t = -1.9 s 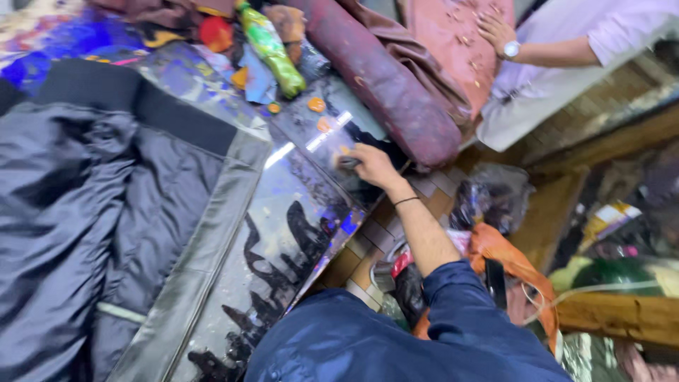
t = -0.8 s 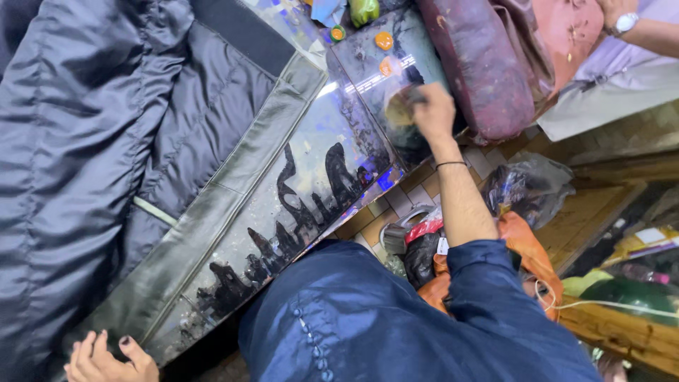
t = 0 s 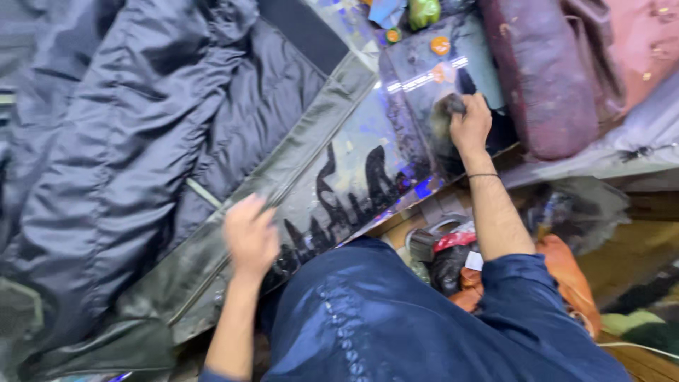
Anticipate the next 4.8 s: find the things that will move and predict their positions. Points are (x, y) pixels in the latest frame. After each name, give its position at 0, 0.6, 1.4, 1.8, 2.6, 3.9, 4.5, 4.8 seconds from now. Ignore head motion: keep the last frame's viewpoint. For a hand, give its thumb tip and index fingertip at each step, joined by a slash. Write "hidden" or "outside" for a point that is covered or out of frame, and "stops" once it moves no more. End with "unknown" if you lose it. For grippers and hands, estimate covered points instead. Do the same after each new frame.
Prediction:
stained orange sponge: (451, 106) (480, 102) (350, 89) (394, 52) (327, 97) (307, 128) (291, 141) (263, 186)
left hand: (271, 227)/(271, 212) (305, 105)/(310, 84) (297, 96)/(296, 72) (298, 94)/(289, 71) (296, 85)/(291, 85) (259, 91)/(254, 87) (250, 119)/(245, 118) (249, 118)/(245, 118)
right hand: (453, 106)/(453, 97) (465, 106)/(462, 94) (360, 92)/(349, 73) (390, 53)/(389, 38) (335, 107)/(330, 88) (328, 123)/(315, 121) (311, 131)/(295, 130) (284, 169)/(274, 169)

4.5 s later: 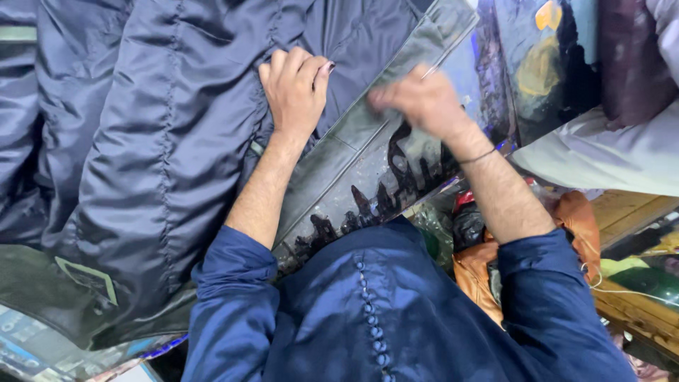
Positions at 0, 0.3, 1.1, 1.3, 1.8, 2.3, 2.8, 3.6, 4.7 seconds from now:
stained orange sponge: (380, 99) (346, 152) (410, 76) (363, 126) (372, 129) (293, 192) (297, 198) (439, 54) (578, 15)
left hand: (330, 67)/(325, 65) (329, 66)/(325, 66) (319, 86)/(316, 76) (299, 124)/(287, 106) (269, 181)/(254, 163) (264, 156)/(254, 160) (246, 184)/(245, 171) (253, 264)/(241, 252) (258, 268)/(239, 253)
right hand: (405, 88)/(389, 86) (371, 133)/(361, 133) (411, 79)/(391, 73) (381, 121)/(368, 120) (385, 136)/(364, 133) (313, 190)/(292, 183) (313, 200)/(295, 200) (442, 63)/(427, 51) (575, 15)/(584, 2)

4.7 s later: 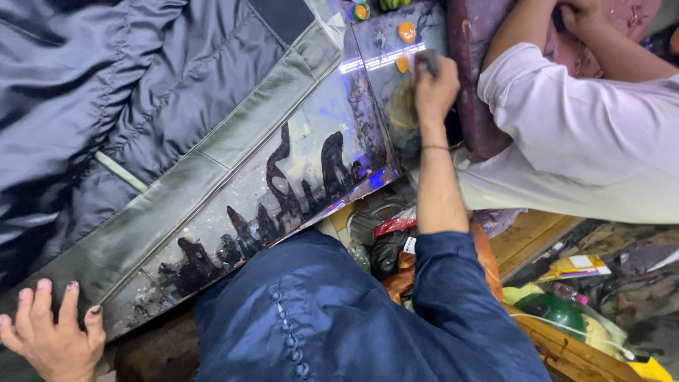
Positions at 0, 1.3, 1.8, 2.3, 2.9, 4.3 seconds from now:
stained orange sponge: (425, 64) (414, 109) (430, 100) (399, 111) (139, 228) (73, 274)
left hand: (95, 302)/(74, 285) (90, 299)/(73, 282) (99, 294)/(81, 279) (76, 257)/(81, 238) (74, 217)/(60, 220) outside
right hand: (424, 64)/(428, 54) (415, 109)/(408, 103) (431, 106)/(427, 95) (399, 101)/(402, 93) (162, 227)/(150, 218) (99, 279)/(69, 269)

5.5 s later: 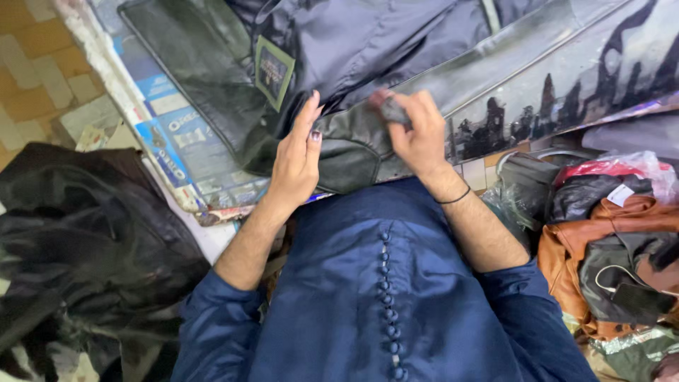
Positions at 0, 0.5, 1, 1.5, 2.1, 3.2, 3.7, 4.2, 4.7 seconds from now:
stained orange sponge: (389, 107) (339, 119) (374, 130) (352, 118) (399, 134) (368, 131) (397, 148) (474, 103) (633, 24)
left hand: (316, 134)/(313, 96) (306, 155)/(284, 110) (313, 161)/(295, 115) (320, 133)/(319, 90) (333, 140)/(334, 107) (357, 92)/(358, 81) (361, 96)/(362, 86) (364, 159)/(372, 149) (354, 169)/(345, 160)
right hand: (388, 126)/(382, 106) (345, 131)/(333, 113) (379, 133)/(379, 119) (367, 129)/(354, 108) (411, 151)/(398, 128) (392, 136)/(374, 116) (412, 160)/(394, 150) (488, 115)/(466, 101) (634, 37)/(637, 0)

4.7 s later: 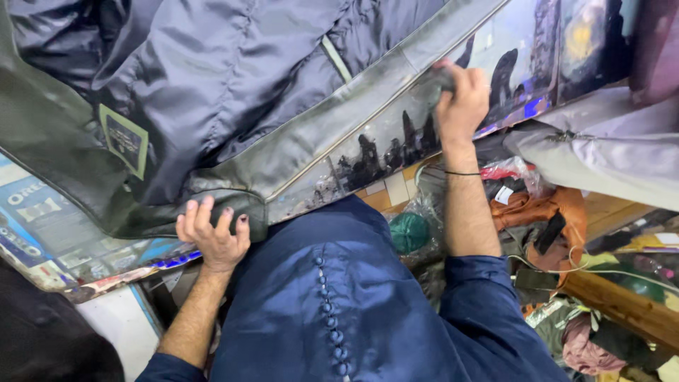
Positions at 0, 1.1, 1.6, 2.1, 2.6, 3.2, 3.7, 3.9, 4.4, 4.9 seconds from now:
stained orange sponge: (443, 76) (420, 83) outside outside outside outside outside outside outside outside
left hand: (241, 215)/(227, 209) (238, 210)/(208, 199) (238, 209)/(207, 199) (238, 208)/(205, 197) (240, 208)/(205, 199) (237, 205)/(202, 197) (235, 208)/(201, 201) (236, 205)/(203, 198) (239, 202)/(207, 198) (229, 207)/(187, 204)
right hand: (447, 85)/(440, 59) (430, 91)/(421, 75) (551, 9)/outside outside outside outside outside outside outside outside

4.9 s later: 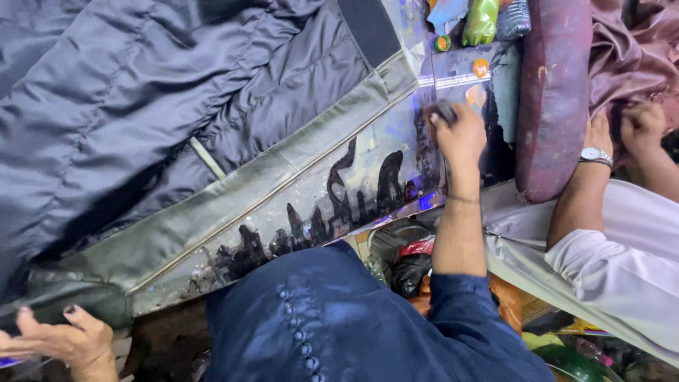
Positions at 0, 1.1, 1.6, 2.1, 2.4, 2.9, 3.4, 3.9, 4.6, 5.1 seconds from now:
dark green leather jacket with navy lining: (127, 95) (146, 98) (131, 69) (130, 90) outside (55, 92) (37, 10) (88, 95) (134, 140) (107, 112)
stained orange sponge: (440, 115) (149, 247) (146, 272) (186, 249) (247, 256) outside (300, 56) (326, 121) (385, 123) (330, 166)
left hand: (73, 303)/(20, 302) (123, 301)/(138, 290) outside outside outside outside (45, 213)/(60, 196) (139, 243)/(117, 241) (223, 256)/(214, 248) (297, 69)/(322, 46)
right hand: (433, 115)/(446, 108) (160, 234)/(140, 240) (145, 258)/(137, 245) (196, 236)/(180, 216) (264, 238)/(231, 213) outside (281, 16)/(293, 6) (318, 100)/(311, 86) (405, 114)/(391, 99) (338, 153)/(327, 140)

